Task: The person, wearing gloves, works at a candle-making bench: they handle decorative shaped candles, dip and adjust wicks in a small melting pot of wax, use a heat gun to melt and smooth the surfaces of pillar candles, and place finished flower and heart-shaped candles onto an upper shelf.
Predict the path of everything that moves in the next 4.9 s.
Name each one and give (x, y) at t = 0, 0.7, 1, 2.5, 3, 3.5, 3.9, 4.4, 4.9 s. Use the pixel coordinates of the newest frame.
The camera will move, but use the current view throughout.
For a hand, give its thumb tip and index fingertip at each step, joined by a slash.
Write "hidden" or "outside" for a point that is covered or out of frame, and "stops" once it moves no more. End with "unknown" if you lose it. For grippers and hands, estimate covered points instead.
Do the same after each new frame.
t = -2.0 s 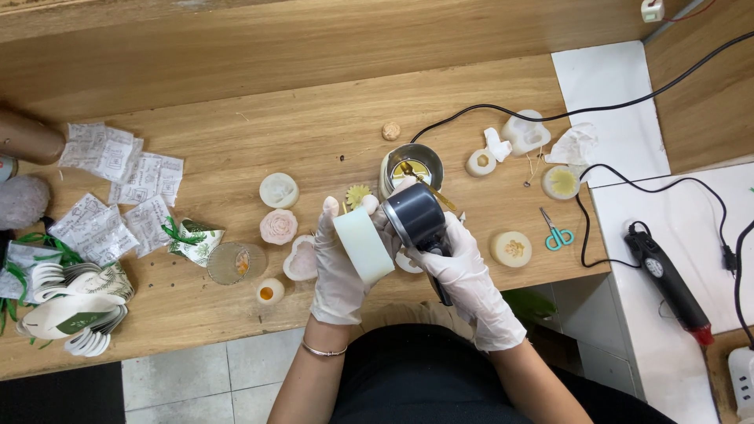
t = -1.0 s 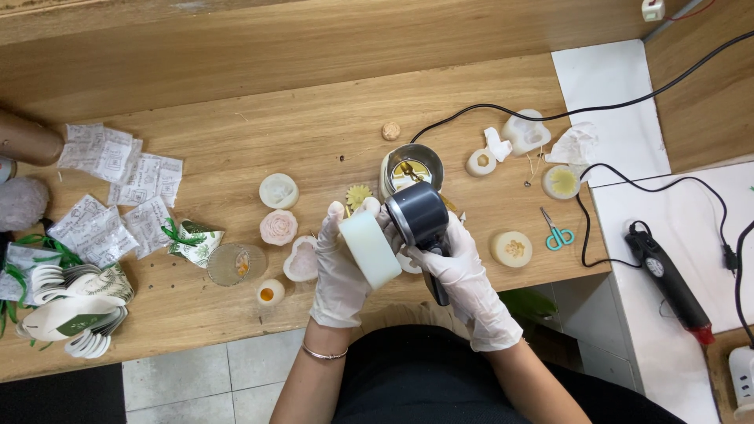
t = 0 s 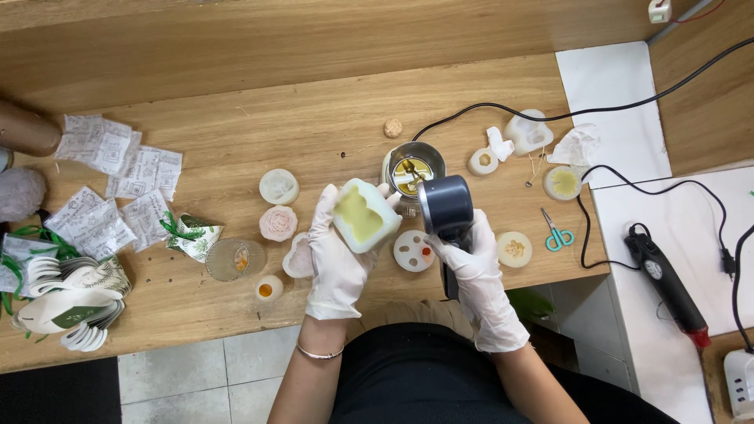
rectangular white silicone mold with yellow wax: (364, 216) (386, 218) (388, 219) (373, 229) (384, 243) (395, 245) (392, 225) (399, 225) (388, 226)
dark blue handheld fan: (447, 211) (434, 237) (429, 238) (404, 257) (436, 238) (454, 235) (447, 225) (456, 223) (450, 223)
left hand: (325, 188)/(365, 182) (366, 213)/(373, 193) (368, 201)/(377, 193) (359, 210)/(371, 203) (370, 223)/(374, 216) (372, 227)/(378, 218) (373, 220)/(377, 205) (377, 210)/(380, 199) (369, 229)/(366, 194)
right hand: (426, 238)/(443, 220) (417, 258)/(439, 205) (406, 261)/(431, 205) (395, 279)/(414, 218) (418, 262)/(433, 208) (438, 263)/(441, 207) (435, 254)/(436, 198) (436, 251)/(447, 193) (434, 252)/(441, 200)

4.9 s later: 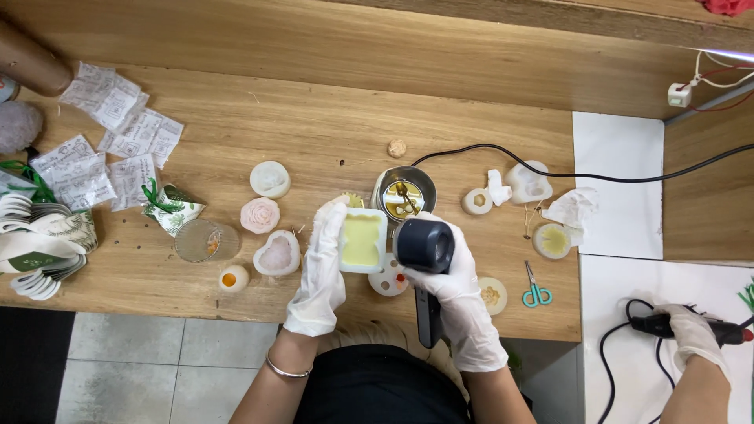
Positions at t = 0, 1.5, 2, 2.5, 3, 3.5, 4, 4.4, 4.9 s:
dark blue handheld fan: (424, 250) (414, 253) (414, 251) (408, 256) (412, 259) (413, 259) (418, 259) (421, 252) (416, 259)
left hand: (343, 239)/(347, 204) (339, 218)/(370, 200) (344, 219)/(373, 202) (344, 221)/(371, 208) stops
right hand: (402, 275)/(421, 225) (394, 279)/(417, 223) (393, 281)/(413, 221) (384, 279)/(405, 218) (391, 282)/(409, 221) (394, 282)/(408, 220) (400, 282)/(407, 214) (396, 282)/(407, 215) (398, 285)/(413, 222)

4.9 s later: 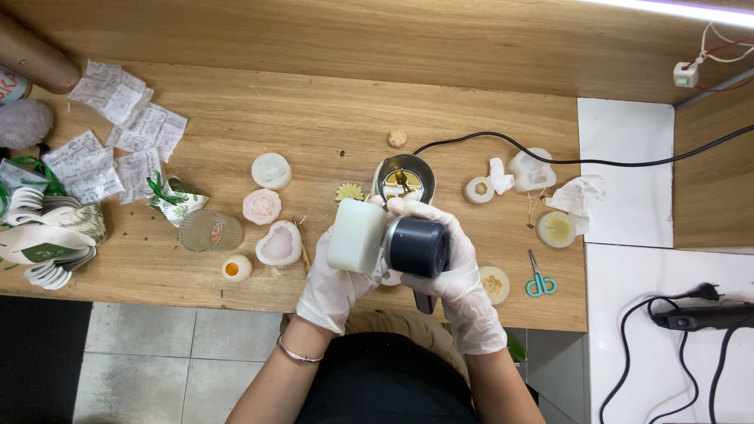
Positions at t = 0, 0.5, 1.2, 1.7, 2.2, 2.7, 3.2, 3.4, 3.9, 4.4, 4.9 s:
right hand: (399, 275)/(414, 213) (396, 274)/(410, 212) (390, 279)/(404, 222) (394, 270)/(410, 215) (391, 277)/(406, 218) (396, 272)/(410, 204) (394, 281)/(405, 218) (398, 276)/(409, 211) (398, 270)/(397, 220) (400, 272)/(404, 207) (387, 280)/(406, 214)

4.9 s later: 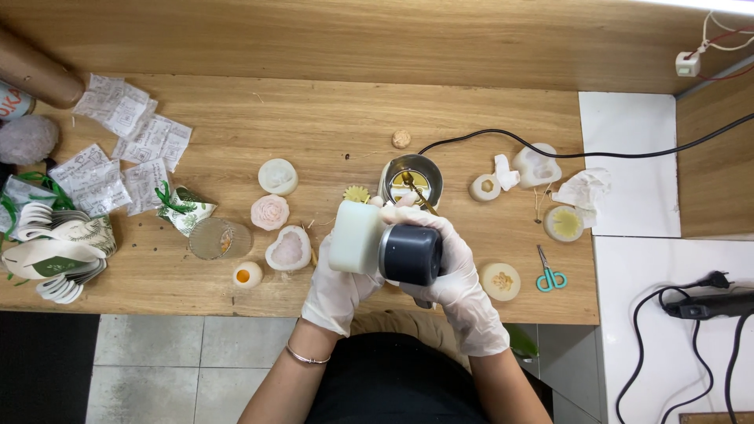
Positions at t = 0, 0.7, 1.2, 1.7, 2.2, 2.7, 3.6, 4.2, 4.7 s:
dark blue handheld fan: (411, 256) (414, 251) (431, 241) (415, 248) (415, 251) (423, 245) (426, 235) (420, 238) (408, 256)
right hand: (392, 280)/(409, 214) (397, 276)/(407, 212) (402, 267)/(415, 203) (398, 273)/(414, 210) (395, 270)/(413, 209) (398, 268)/(421, 208) (405, 263)/(427, 201) (396, 270)/(415, 206) (389, 275)/(406, 215)

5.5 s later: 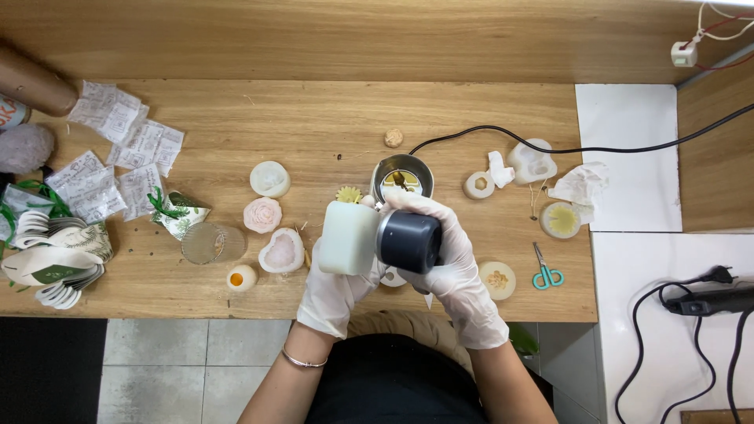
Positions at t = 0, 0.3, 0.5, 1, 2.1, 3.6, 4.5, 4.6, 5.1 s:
rectangular white silicone mold with yellow wax: (349, 238) (350, 237) (346, 239) (344, 237) (352, 236) (347, 241) (365, 238) (365, 237) (371, 241)
dark blue handheld fan: (409, 241) (409, 240) (400, 249) (399, 254) (424, 234) (415, 238) (412, 245) (403, 251) (400, 252)
left hand: (340, 218)/(368, 201) (339, 215)/(370, 202) (337, 215)/(371, 201) (339, 213)/(373, 197) (345, 214)/(374, 197) (338, 217)/(368, 200) (349, 235)/(355, 200) (354, 229)/(362, 202) (358, 218)/(368, 202)
right hand: (384, 275)/(403, 207) (386, 270)/(403, 205) (383, 277)/(395, 212) (381, 272)/(397, 211) (394, 271)/(416, 199) (399, 270)/(412, 202) (403, 266)/(414, 201) (400, 273)/(400, 210) (394, 271)/(396, 210)

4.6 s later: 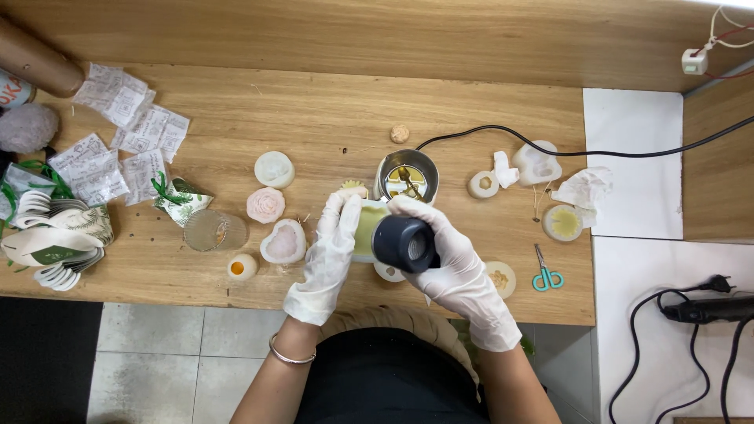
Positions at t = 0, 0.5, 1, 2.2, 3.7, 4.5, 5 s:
rectangular white silicone mold with yellow wax: (368, 230) (374, 233) (372, 236) (386, 233) (377, 220) (400, 162) (393, 193)
dark blue handheld fan: (405, 244) (402, 245) (403, 254) (436, 224) (441, 234) (449, 198) (441, 194)
left hand: (357, 220)/(366, 194) (362, 210)/(372, 194) (356, 233)/(362, 199) (362, 219)/(375, 194) (363, 232)/(357, 188) (373, 151)/(388, 130) (353, 178)/(378, 163)
right hand: (401, 266)/(404, 203) (395, 264)/(400, 203) (394, 274)/(395, 210) (416, 253)/(438, 187) (419, 258)/(448, 190) (427, 217)/(467, 159) (417, 220)/(444, 159)

